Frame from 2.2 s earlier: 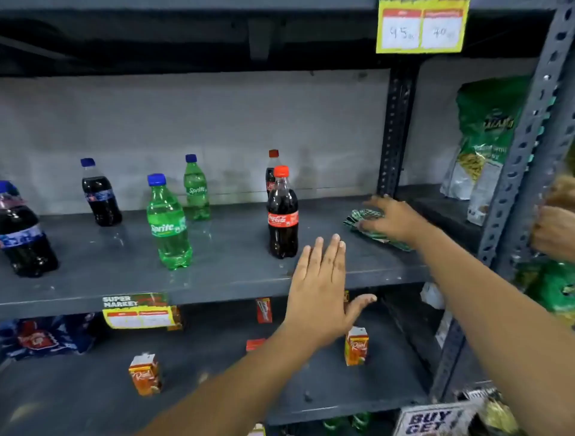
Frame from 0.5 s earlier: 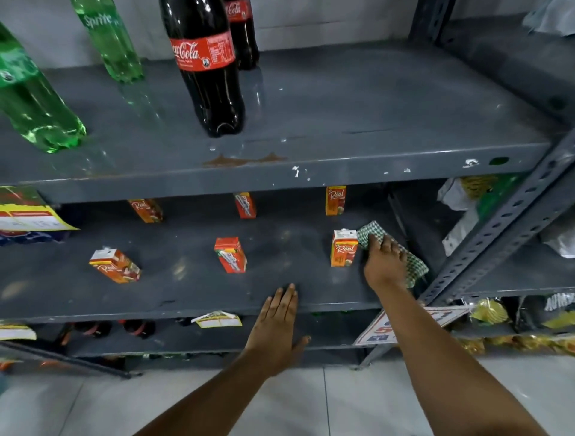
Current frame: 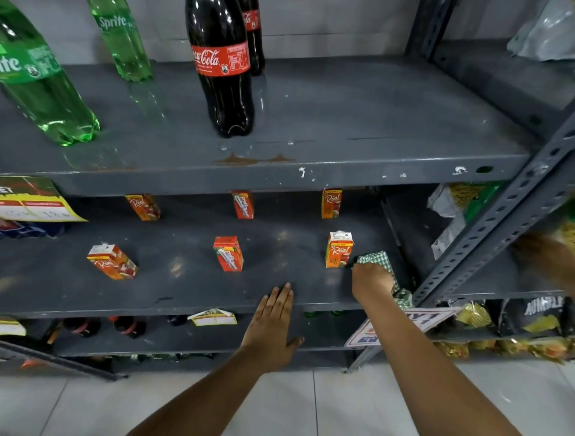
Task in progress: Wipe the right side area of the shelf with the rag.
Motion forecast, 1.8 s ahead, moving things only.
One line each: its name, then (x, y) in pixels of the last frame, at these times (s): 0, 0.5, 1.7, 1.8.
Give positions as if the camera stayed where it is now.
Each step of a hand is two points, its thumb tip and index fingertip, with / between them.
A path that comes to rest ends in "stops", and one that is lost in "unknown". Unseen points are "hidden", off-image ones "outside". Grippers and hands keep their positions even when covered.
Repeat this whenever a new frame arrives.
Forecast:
green and white checkered rag: (382, 274) (377, 292) (288, 273) (289, 284)
left hand: (303, 334)/(289, 288) (286, 322)/(278, 285) (251, 342)/(243, 288) (251, 344)/(242, 289)
right hand: (370, 290)/(367, 280) (378, 311)/(367, 274) (289, 285)/(273, 260) (294, 295)/(269, 272)

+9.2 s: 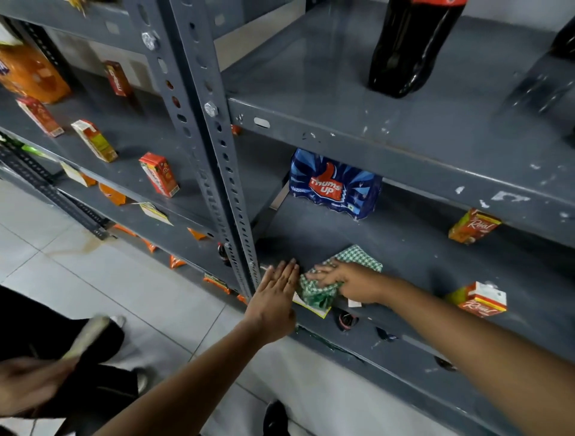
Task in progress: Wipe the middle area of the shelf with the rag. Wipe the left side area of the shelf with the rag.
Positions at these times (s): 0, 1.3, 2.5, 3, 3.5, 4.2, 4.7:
green and white checkered rag: (338, 275) (370, 313) (389, 310) (397, 290) (402, 232) (453, 401) (481, 241)
left hand: (291, 306)/(296, 261) (330, 251)/(318, 226) (330, 253)/(319, 226) (330, 251)/(319, 224) (330, 253)/(319, 226) (411, 293)/(394, 263) (421, 299)/(397, 267)
right hand: (348, 288)/(314, 283) (392, 318)/(365, 308) (385, 321)/(358, 284) (416, 302)/(405, 288) (399, 248)/(401, 226) (488, 411)/(457, 380) (500, 258)/(486, 247)

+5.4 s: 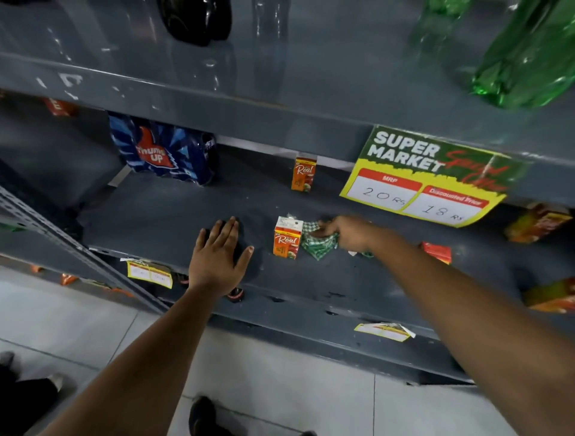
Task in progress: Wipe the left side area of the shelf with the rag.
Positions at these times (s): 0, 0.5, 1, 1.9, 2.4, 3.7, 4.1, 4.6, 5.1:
green and white checkered rag: (323, 240) (341, 214) (318, 297) (323, 332) (342, 290) (351, 277) (326, 272) (318, 282) (382, 305)
left hand: (248, 244)/(233, 220) (247, 249)/(232, 224) (237, 254)/(223, 229) (238, 246)/(222, 220) (261, 248)/(246, 216) (291, 265)/(276, 232) (275, 250)/(271, 233) (268, 252)/(259, 234) (314, 312)/(300, 280)
right hand: (342, 238)/(309, 236) (342, 223)/(331, 206) (345, 294)/(306, 280) (353, 319)/(311, 300) (340, 302)/(314, 272) (364, 283)/(353, 264) (338, 301)/(323, 260) (339, 298)/(305, 269) (388, 319)/(355, 285)

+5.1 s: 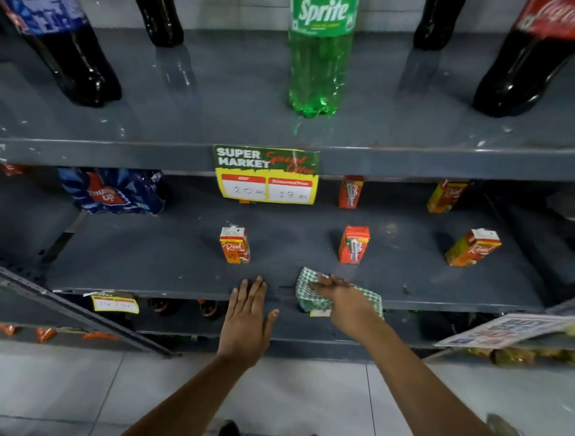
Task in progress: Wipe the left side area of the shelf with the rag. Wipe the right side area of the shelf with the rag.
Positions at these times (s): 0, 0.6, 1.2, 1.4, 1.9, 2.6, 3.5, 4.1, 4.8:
green and white checkered rag: (332, 292) (419, 262) (358, 222) (371, 230) (422, 207) (415, 251) (396, 280) (424, 230) (436, 270)
left hand: (274, 309)/(262, 283) (330, 264)/(306, 240) (337, 268)/(308, 242) (338, 267)/(309, 241) (357, 278)/(330, 249) (345, 273)/(325, 247) (333, 268)/(312, 242) stops
right hand: (339, 303)/(307, 279) (437, 281)/(421, 264) (361, 230)/(346, 222) (384, 237)/(357, 226) (435, 215)/(422, 190) (423, 264)/(389, 241) (419, 281)/(381, 259) (429, 233)/(429, 218) (430, 286)/(431, 251)

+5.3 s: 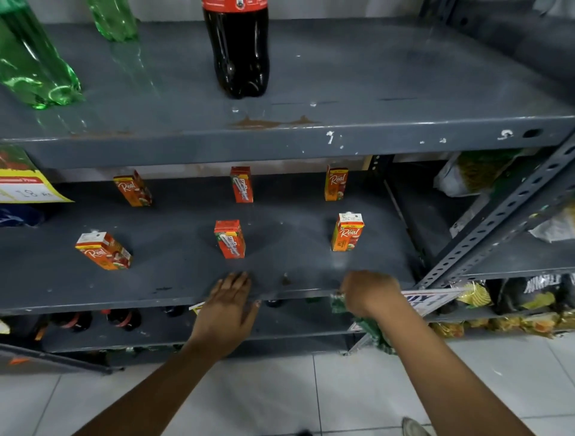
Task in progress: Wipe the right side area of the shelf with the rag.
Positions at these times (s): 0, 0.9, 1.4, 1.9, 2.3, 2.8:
green and white checkered rag: (361, 322) (365, 235) (355, 295) (394, 220) (359, 188) (376, 219)
orange Real juice carton with white top: (347, 232) (328, 203) (343, 231) stops
left hand: (256, 301)/(246, 279) (329, 204)/(322, 198) (345, 235)/(338, 221) (335, 253)/(325, 239) (334, 248)/(326, 231) (327, 254)/(309, 225)
right hand: (356, 296)/(347, 291) (372, 246)/(362, 229) (369, 295)/(338, 283) (399, 216)/(410, 209) (352, 201)/(355, 187) (373, 237)/(376, 214)

